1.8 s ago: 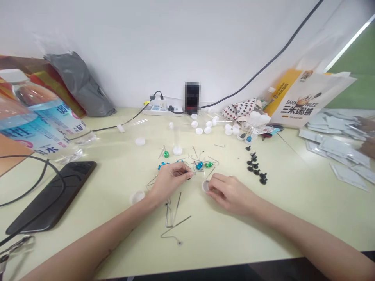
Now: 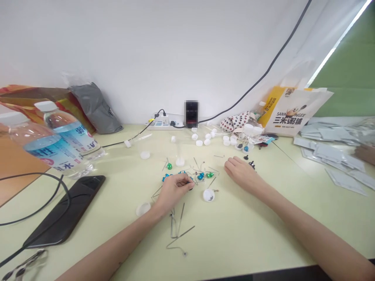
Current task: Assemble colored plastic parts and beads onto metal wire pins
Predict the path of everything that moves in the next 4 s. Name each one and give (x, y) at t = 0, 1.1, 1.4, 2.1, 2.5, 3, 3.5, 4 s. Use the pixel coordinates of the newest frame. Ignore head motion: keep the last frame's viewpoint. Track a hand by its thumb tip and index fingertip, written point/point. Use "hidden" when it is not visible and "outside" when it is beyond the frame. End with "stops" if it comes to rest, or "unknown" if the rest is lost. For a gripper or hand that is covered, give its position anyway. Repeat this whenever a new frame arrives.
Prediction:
right hand: (227, 169)/(228, 173) (213, 199)/(209, 190) (218, 190)/(217, 193) (210, 206)/(206, 193) (211, 207)/(207, 198) (215, 188)/(213, 190) (211, 197)/(208, 195) (211, 191)/(209, 196)

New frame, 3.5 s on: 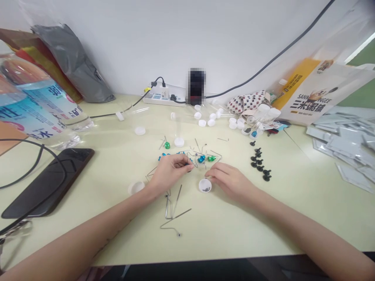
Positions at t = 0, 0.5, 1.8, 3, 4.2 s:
blue plastic part on a bent wire: hidden hidden hidden (201, 182) (196, 175)
small metal hex key: hidden hidden (205, 170) (209, 182) (209, 178)
left hand: (194, 166)/(193, 169) (193, 167)/(194, 169) (200, 173)/(201, 174) (205, 186)/(204, 186) (204, 180)/(200, 181)
right hand: (210, 182)/(207, 179) (210, 176)/(207, 180) (213, 178)/(207, 171) (213, 181)/(216, 190) (218, 178)/(218, 187)

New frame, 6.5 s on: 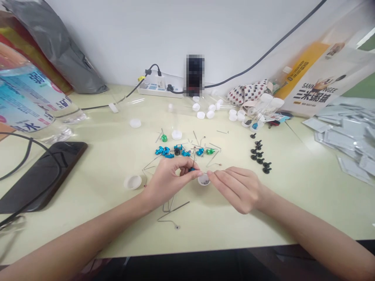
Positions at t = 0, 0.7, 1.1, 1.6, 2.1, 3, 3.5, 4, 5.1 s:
blue plastic part on a bent wire: (192, 169) (193, 175) (196, 172) (197, 175) (197, 174) (196, 173) stops
left hand: (201, 173)/(198, 176) (202, 170)/(199, 176) (206, 180)/(200, 181) (206, 182)/(203, 184) (205, 182)/(202, 181) (204, 180)/(202, 179) (202, 169)/(199, 174) (203, 176)/(201, 178) (204, 176)/(201, 181)
right hand: (217, 182)/(212, 179) (217, 176)/(212, 173) (219, 177)/(216, 175) (219, 178)/(217, 176) (218, 178)/(217, 177) (218, 177)/(213, 176) (217, 176)/(210, 169) (218, 177)/(209, 174) (216, 177)/(207, 175)

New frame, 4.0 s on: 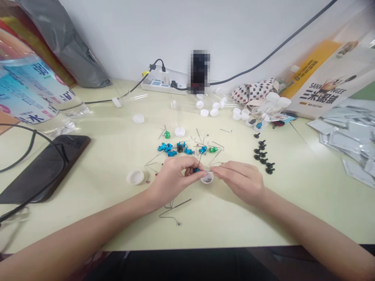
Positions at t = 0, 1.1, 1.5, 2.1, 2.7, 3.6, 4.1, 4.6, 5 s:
blue plastic part on a bent wire: (197, 169) (197, 171) (197, 179) (197, 174) (197, 171) (201, 166) (190, 150) (187, 150) (181, 140)
small metal hex key: (209, 171) (208, 170) (209, 173) (210, 177) (209, 173) (212, 168) (214, 162) hidden hidden
left hand: (206, 174)/(204, 176) (207, 173)/(204, 179) (208, 174)/(204, 178) (206, 178)/(207, 182) (210, 176)/(205, 179) (204, 173)/(209, 164) (195, 154)/(198, 150) (192, 151)/(199, 154) (187, 143)/(189, 142)
right hand: (221, 175)/(213, 172) (219, 175)/(210, 173) (219, 178)/(210, 169) (219, 177)/(209, 168) (220, 176)/(216, 172) (222, 174)/(217, 173) (224, 164)/(219, 165) (233, 143)/(231, 148) (231, 142)/(229, 147)

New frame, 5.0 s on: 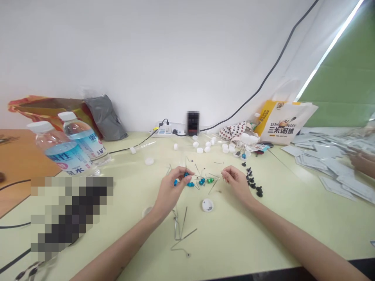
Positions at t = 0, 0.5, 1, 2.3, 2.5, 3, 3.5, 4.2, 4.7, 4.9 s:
blue plastic part on a bent wire: (186, 175) (171, 133) (158, 125) (184, 141) (181, 142) (194, 144) (190, 131) (181, 140) (175, 148) (172, 152)
clear plastic tube with white base: (180, 159) (180, 159) (180, 159) (180, 159) (180, 159) (180, 159) (180, 159) (180, 142) (174, 149) (171, 153)
left hand: (191, 177)/(192, 176) (171, 129)/(172, 129) (160, 120)/(161, 120) (185, 142)/(191, 145) (184, 138)/(192, 147) (192, 136)/(197, 143) (190, 152)/(189, 147) (194, 142)/(189, 127) (196, 145)/(191, 129) (187, 132)/(189, 128)
right hand: (224, 172)/(224, 177) (224, 170)/(224, 173) (194, 138)/(193, 143) (206, 126)/(195, 117) (202, 130)/(196, 126) (206, 123)/(205, 128) (209, 116)/(206, 121) (198, 131)/(193, 133) (196, 140)/(188, 144) (196, 132)/(188, 132)

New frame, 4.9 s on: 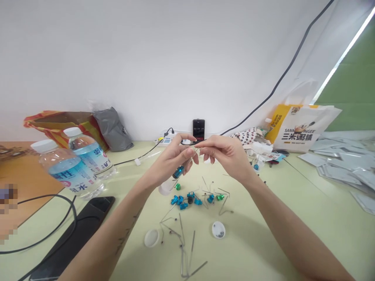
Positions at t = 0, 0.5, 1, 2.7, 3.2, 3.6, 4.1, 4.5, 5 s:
blue plastic part on a bent wire: (178, 173) (174, 183) (175, 190) (176, 178) (172, 174) (172, 178) hidden hidden hidden
clear plastic tube with white base: (177, 174) (176, 178) (180, 181) (179, 173) (176, 169) (179, 170) (187, 168) (190, 159) (190, 160)
small white plastic cap: (206, 161) (206, 161) (206, 161) (206, 161) (207, 162) (200, 151) (190, 154) (187, 156) (191, 156)
left hand: (195, 148)/(197, 143) (195, 149)/(201, 147) (196, 149)/(201, 148) (190, 149)/(192, 152) (191, 151)/(194, 152) (196, 158)/(198, 159) (200, 155)/(204, 154) (201, 166)/(189, 139) (197, 167)/(187, 139)
right hand: (205, 149)/(195, 149) (200, 159)/(189, 165) (200, 161)/(190, 162) (216, 161)/(217, 156) (205, 166)/(206, 161) (204, 149)/(198, 139) (203, 145)/(194, 145) (197, 152)/(188, 145) (195, 155)/(186, 147)

